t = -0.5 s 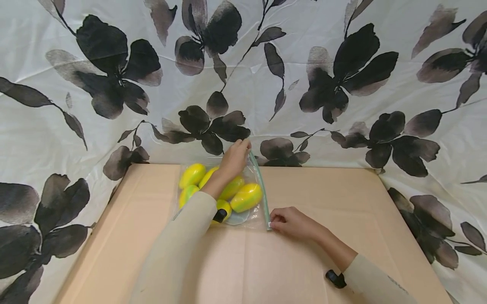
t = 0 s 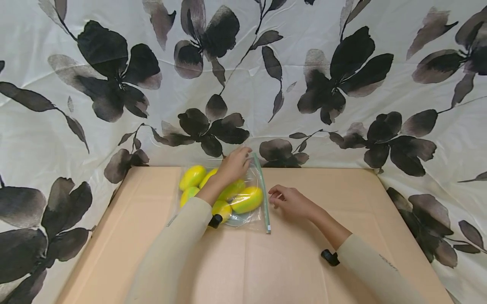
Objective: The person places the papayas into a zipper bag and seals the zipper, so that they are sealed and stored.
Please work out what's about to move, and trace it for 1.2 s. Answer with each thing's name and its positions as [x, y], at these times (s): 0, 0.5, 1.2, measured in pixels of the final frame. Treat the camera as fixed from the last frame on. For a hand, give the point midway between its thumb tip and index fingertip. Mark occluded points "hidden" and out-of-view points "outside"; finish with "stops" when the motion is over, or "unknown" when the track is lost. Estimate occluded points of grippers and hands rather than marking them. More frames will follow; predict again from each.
left hand: [249, 155] [240, 161] [191, 172]
right hand: [268, 199] [262, 191] [263, 195]

